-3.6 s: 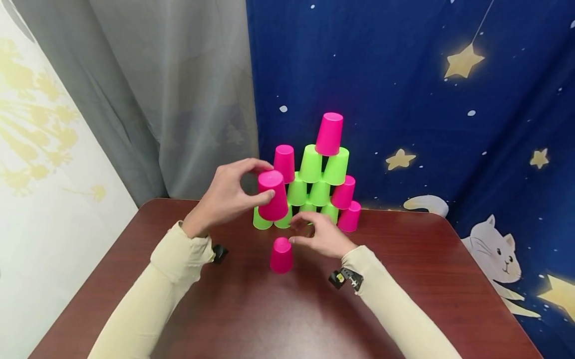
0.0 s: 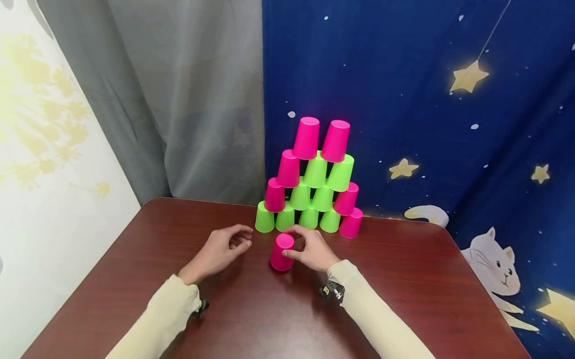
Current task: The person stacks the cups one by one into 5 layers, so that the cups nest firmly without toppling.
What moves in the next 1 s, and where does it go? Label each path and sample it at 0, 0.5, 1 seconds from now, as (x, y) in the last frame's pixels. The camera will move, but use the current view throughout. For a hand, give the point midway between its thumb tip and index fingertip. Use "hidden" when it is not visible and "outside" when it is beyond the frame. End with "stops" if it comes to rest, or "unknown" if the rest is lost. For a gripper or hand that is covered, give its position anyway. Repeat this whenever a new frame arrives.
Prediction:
pink plastic cup: (282, 252) (294, 233) (306, 199)
left hand: (247, 239) (250, 270) (254, 279)
right hand: (277, 244) (288, 224) (299, 188)

